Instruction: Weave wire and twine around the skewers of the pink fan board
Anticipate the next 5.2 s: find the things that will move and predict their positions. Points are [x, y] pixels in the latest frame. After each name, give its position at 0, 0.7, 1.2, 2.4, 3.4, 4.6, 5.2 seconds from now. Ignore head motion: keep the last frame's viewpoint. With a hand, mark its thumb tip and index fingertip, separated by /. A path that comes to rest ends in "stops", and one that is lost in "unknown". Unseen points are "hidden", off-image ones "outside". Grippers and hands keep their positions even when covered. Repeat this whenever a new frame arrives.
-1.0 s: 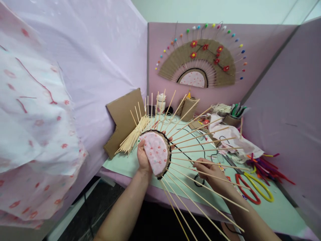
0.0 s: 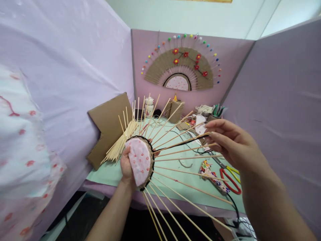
pink fan board with bare skewers: [140, 159] [141, 161] [139, 160] [162, 146] [167, 154] [164, 156] [157, 154]
black twine: [185, 143] [192, 147] [188, 152] [180, 186] [186, 192] [185, 158] [199, 151]
left hand: [132, 146]/[142, 139] [132, 148]/[142, 140] [129, 147]/[138, 139] [158, 142]/[160, 138] [167, 157]/[177, 145] [163, 158]/[169, 148] [157, 157]/[162, 146]
right hand: [209, 134]/[207, 128] [222, 139]/[225, 129] [213, 155]/[213, 150] [180, 154]/[176, 149] [188, 162]/[187, 159] [190, 161]/[187, 163] [217, 147]/[215, 143]

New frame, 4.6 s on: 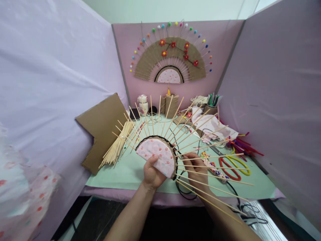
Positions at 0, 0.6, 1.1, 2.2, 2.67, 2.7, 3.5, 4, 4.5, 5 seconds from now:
pink fan board with bare skewers: [159, 153] [152, 152] [151, 154] [152, 158] [154, 160] [154, 160] [158, 160] [158, 159] [151, 157] [150, 158]
black twine: [180, 153] [193, 144] [191, 139] [194, 136] [199, 138] [199, 138] [197, 138] [197, 139] [189, 135] [188, 137]
left hand: [158, 156]/[164, 145] [152, 155]/[157, 143] [152, 158]/[159, 148] [154, 164]/[158, 158] [157, 167]/[161, 162] [157, 167]/[161, 162] [161, 165]/[164, 158] [158, 161]/[162, 156] [152, 158]/[155, 152] [151, 159]/[155, 153]
right hand: [184, 155]/[182, 158] [210, 139]/[209, 135] [210, 131]/[209, 128] [216, 122]/[218, 119] [222, 119]/[226, 115] [222, 119]/[226, 116] [214, 127]/[217, 125] [211, 131]/[213, 127] [208, 132]/[210, 129] [207, 135]/[207, 133]

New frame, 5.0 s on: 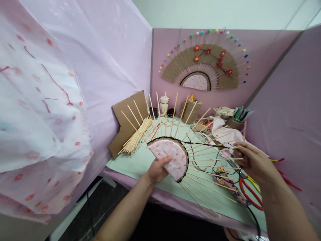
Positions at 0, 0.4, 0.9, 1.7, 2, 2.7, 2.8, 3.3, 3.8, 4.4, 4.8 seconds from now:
black twine: [211, 145] [212, 149] [212, 149] [214, 151] [214, 150] [213, 151] [213, 151] [223, 150] [216, 148] [216, 140] [220, 141]
left hand: [172, 157]/[175, 153] [173, 158]/[174, 147] [172, 156]/[172, 148] [171, 156]/[171, 151] [171, 155]/[170, 150] [171, 155]/[170, 149] [171, 155]/[170, 148] [169, 155]/[169, 150] [168, 155]/[167, 149] [168, 155]/[168, 151] [167, 156]/[167, 152]
right hand: [236, 147]/[235, 146] [235, 148]/[233, 148] [237, 147]/[235, 150] [240, 149]/[237, 150] [238, 150]/[236, 151] [238, 151]/[237, 152] [239, 150]/[239, 151] [260, 137]/[256, 140] [246, 127]/[246, 128] [249, 120]/[250, 121] [255, 126]/[257, 126]

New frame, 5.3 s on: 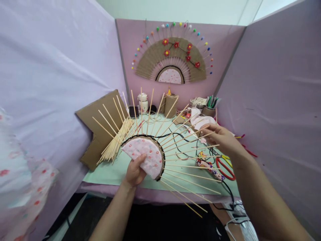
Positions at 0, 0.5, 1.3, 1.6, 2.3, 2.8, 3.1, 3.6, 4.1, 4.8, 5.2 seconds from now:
pink fan board with bare skewers: [146, 153] [146, 146] [147, 152] [146, 152] [143, 154] [140, 155] [140, 155] [139, 152] [146, 149] stops
black twine: [183, 138] [167, 163] [163, 153] [163, 154] [164, 161] [180, 145] [184, 143] [181, 147] [166, 169] [172, 164] [187, 153]
left hand: [146, 153]/[147, 148] [143, 147]/[144, 139] [145, 150]/[148, 145] [144, 151]/[147, 145] [140, 154]/[147, 144] [139, 156]/[143, 147] [139, 156]/[140, 147] [136, 152]/[138, 142] [143, 149]/[153, 138] [143, 147]/[152, 139] [143, 148]/[149, 141]
right hand: [201, 130]/[201, 132] [167, 177]/[169, 184] [163, 162]/[160, 151] [161, 163]/[160, 163] [167, 168]/[169, 173] [200, 134]/[198, 132] [205, 132]/[204, 129] [199, 146]/[198, 145] [168, 185]/[165, 192] [180, 175]/[177, 178] [210, 150]/[206, 147]

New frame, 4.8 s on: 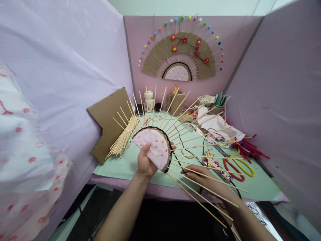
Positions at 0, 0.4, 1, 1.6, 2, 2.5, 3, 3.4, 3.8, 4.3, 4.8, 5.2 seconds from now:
pink fan board with bare skewers: [153, 145] [152, 146] [151, 141] [153, 141] [155, 142] [151, 141] [150, 140] [149, 136] [154, 132] [173, 132] [169, 134] [166, 135]
black twine: [178, 161] [194, 150] [195, 148] [173, 171] [174, 169] [194, 156] [204, 156] [197, 154] [174, 171] [186, 160] [192, 159] [192, 152]
left hand: [150, 143]/[158, 136] [150, 144]/[155, 138] [148, 140]/[153, 132] [149, 140]/[158, 132] [150, 139]/[161, 133] [146, 140]/[149, 133] [146, 138]/[146, 131] [144, 135]/[145, 127] [149, 130]/[153, 122] [175, 133]/[174, 127] [171, 135]/[178, 131] [168, 136]/[175, 133]
right hand: [186, 172]/[183, 175] [219, 149]/[214, 145] [219, 156]/[217, 154] [174, 189]/[176, 194] [176, 179]/[179, 187] [216, 156]/[213, 152] [241, 158]/[242, 151] [223, 162]/[221, 161] [177, 188]/[176, 193] [186, 172]/[184, 176] [196, 167]/[194, 170] [199, 163]/[196, 165]

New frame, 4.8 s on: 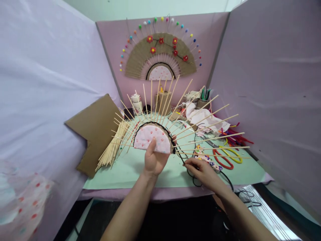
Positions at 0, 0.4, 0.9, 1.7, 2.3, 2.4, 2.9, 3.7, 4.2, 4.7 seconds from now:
pink fan board with bare skewers: [153, 137] [150, 139] [149, 139] [147, 140] [142, 133] [140, 133] [141, 133] [147, 129] [145, 131] [142, 134]
black twine: [181, 157] [180, 150] [179, 153] [198, 144] [193, 138] [190, 140] [192, 143] [171, 156] [172, 149] [185, 147]
left hand: [155, 137]/[162, 133] [152, 139]/[159, 134] [151, 139]/[156, 133] [151, 140]/[154, 135] [146, 132]/[150, 127] [145, 133]/[149, 127] [146, 134]/[150, 128] [150, 128]/[157, 123] [149, 131]/[157, 127] [147, 134]/[151, 127]
right hand: [185, 165]/[184, 168] [188, 160]/[186, 162] [186, 161]/[186, 164] [230, 141]/[228, 137] [207, 152]/[203, 152] [213, 148]/[210, 148] [219, 146]/[217, 147] [173, 179]/[171, 181] [171, 157]/[168, 155] [204, 150]/[203, 156]

